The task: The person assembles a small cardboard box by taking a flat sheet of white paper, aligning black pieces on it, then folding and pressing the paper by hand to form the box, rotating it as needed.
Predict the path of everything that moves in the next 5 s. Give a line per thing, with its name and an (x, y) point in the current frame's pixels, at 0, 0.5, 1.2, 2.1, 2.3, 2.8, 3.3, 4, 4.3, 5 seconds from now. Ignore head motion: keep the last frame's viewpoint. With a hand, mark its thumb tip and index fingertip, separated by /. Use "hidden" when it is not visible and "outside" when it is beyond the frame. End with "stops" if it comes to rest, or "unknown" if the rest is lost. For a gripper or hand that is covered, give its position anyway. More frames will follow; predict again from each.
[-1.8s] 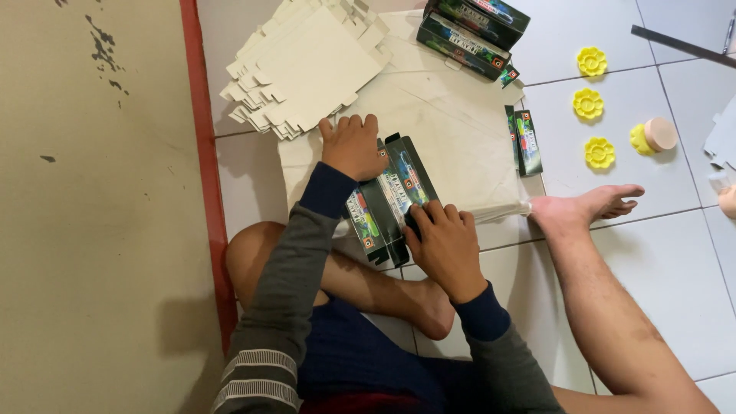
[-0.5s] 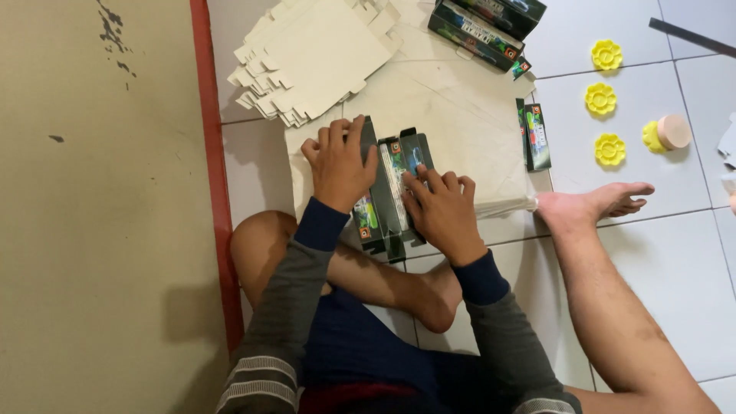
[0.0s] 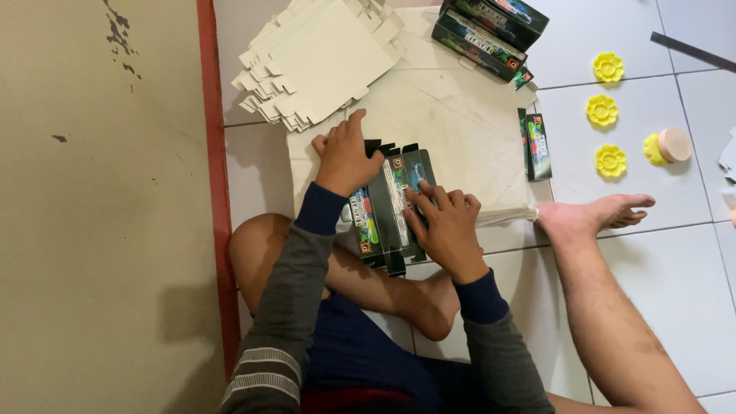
black and green printed cardboard box blank: (390, 205) (396, 208) (397, 208) (397, 204) (396, 202) (398, 202) (401, 181) (408, 198) (409, 196) (406, 192)
left hand: (376, 154)/(363, 115) (382, 187)/(389, 177) (400, 183)/(398, 161) (358, 182)/(364, 162) (367, 189)/(370, 161) (367, 173)/(376, 153) (368, 184)/(346, 167) (387, 187)/(402, 174) (405, 187)/(405, 182) (394, 167)/(395, 159)
right hand: (405, 210)/(407, 194) (405, 209)/(412, 193) (408, 207)/(413, 190) (408, 206)/(413, 189) (407, 205)/(415, 189) (408, 204)/(415, 188) (394, 207)/(417, 189) (394, 216)/(417, 198) (398, 216)/(417, 196) (392, 217)/(424, 193)

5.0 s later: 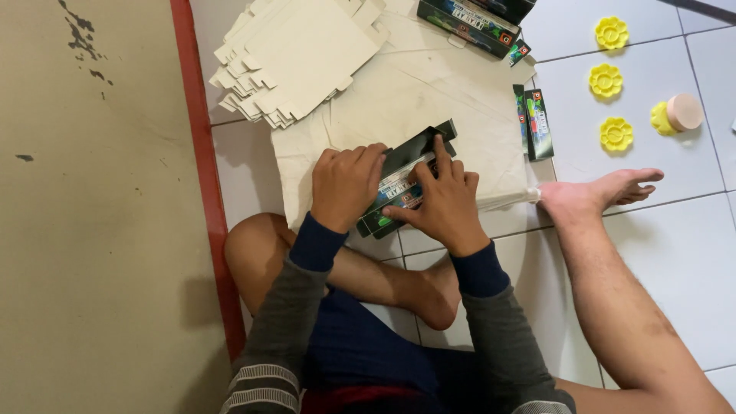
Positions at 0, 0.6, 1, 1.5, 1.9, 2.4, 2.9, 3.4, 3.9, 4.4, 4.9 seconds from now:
black and green printed cardboard box blank: (397, 182) (400, 182) (400, 183) (401, 183) (400, 185) (401, 184) (401, 184) (393, 174) (394, 163) (390, 183) (399, 188)
left hand: (382, 157)/(383, 148) (391, 179)/(391, 175) (390, 170)/(395, 163) (391, 186)/(397, 167) (389, 173)/(397, 170) (411, 178)/(408, 165) (395, 167)/(396, 164) (378, 138)/(375, 136) (367, 164)/(358, 154) (408, 191)/(406, 160) (409, 201)/(424, 157)
right hand: (384, 207)/(417, 181) (385, 213)/(443, 135) (389, 201)/(436, 129) (389, 205)/(441, 127) (392, 204)/(443, 130) (395, 202)/(437, 132) (388, 204)/(436, 133) (387, 204)/(434, 132) (384, 189)/(418, 155) (407, 202)/(419, 207) (431, 147)/(443, 129)

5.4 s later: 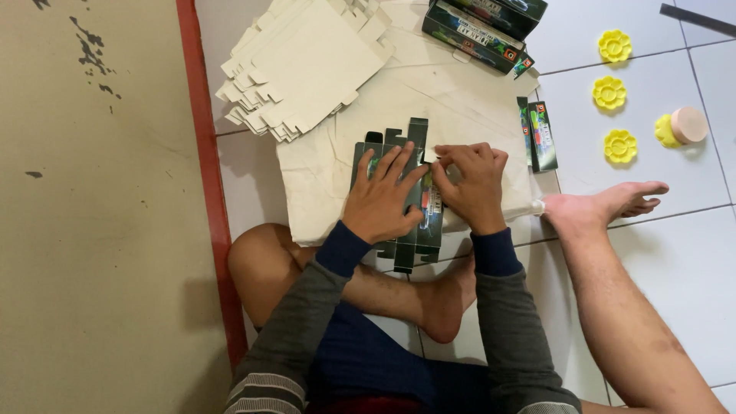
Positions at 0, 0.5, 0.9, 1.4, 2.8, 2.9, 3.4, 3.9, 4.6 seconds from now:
left hand: (411, 208)/(425, 164) (413, 205)/(422, 153) (418, 182)/(426, 151) (421, 170)/(429, 153) (415, 164)/(408, 113) (416, 162)/(417, 120) (416, 179)/(427, 149) (413, 148)/(420, 139) (421, 151)/(422, 150)
right hand: (432, 161)/(438, 168) (429, 161)/(431, 158) (434, 155)/(437, 154) (446, 153)/(447, 159) (442, 154)/(440, 145) (442, 154)/(439, 145) (439, 154)/(438, 144) (441, 155)/(439, 145) (437, 158)/(427, 143)

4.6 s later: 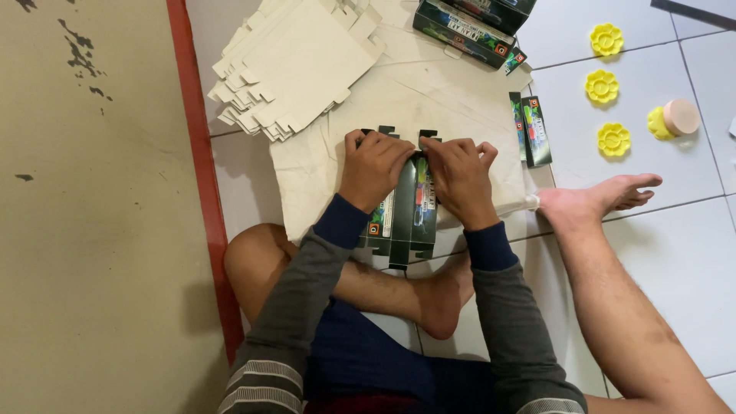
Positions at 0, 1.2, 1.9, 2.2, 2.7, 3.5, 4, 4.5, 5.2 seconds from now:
left hand: (414, 147)/(414, 145) (403, 145)/(407, 140) (405, 143)/(406, 144) (403, 144)/(407, 146) (406, 148)/(408, 144) (383, 149)/(390, 114) (389, 166)/(396, 146) (398, 166)/(400, 146) (385, 162)/(396, 146)
right hand: (430, 154)/(420, 139) (412, 146)/(411, 140) stops

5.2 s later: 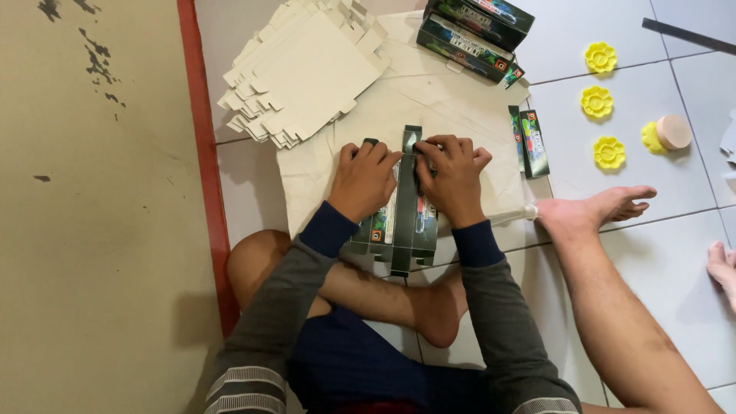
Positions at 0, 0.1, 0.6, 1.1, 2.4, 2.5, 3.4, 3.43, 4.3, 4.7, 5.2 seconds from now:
left hand: (389, 169)/(399, 154) (389, 164)/(400, 148) (386, 143)/(393, 135) (395, 160)/(391, 141) (398, 166)/(400, 149) (394, 162)/(395, 152) (384, 154)/(382, 141) (384, 154)/(383, 141) (378, 164)/(378, 162) (381, 165)/(382, 148) (372, 163)/(373, 157)
right hand: (419, 156)/(415, 146) (418, 156)/(414, 145) (417, 156)/(414, 148) (412, 157)/(414, 138) (442, 150)/(442, 142) (439, 151)/(439, 143) (444, 145)/(440, 143) (444, 145)/(439, 143) (437, 150)/(432, 147) stops

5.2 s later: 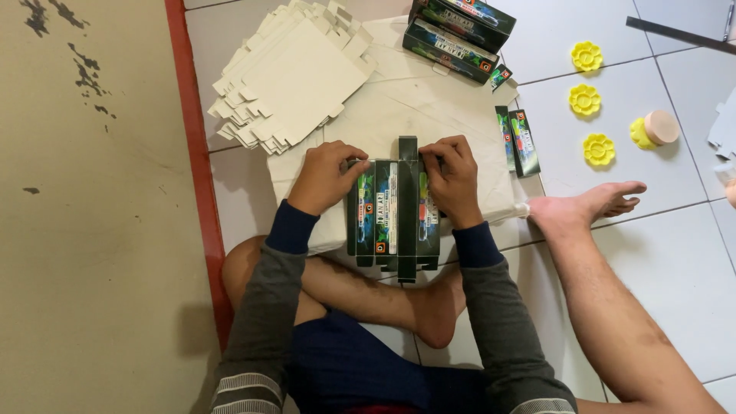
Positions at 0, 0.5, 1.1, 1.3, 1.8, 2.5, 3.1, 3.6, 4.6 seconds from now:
black and green printed cardboard box blank: (396, 208) (395, 207) (382, 189) (374, 185) (384, 173) (380, 165) (378, 173) stops
left hand: (364, 165)/(364, 159) (368, 163)/(364, 163) (355, 146)/(361, 136) (375, 135)/(386, 136) (397, 148)/(406, 144) (401, 149)/(398, 119) (388, 140)/(404, 132) (398, 148)/(400, 126) (378, 148)/(376, 128)
right hand: (426, 151)/(420, 151) (427, 150)/(421, 151) (437, 149)/(449, 135) (433, 148)/(451, 130) (418, 151)/(412, 143) (408, 152)/(413, 119) (410, 154)/(421, 145) (423, 147)/(431, 128) (394, 155)/(396, 129)

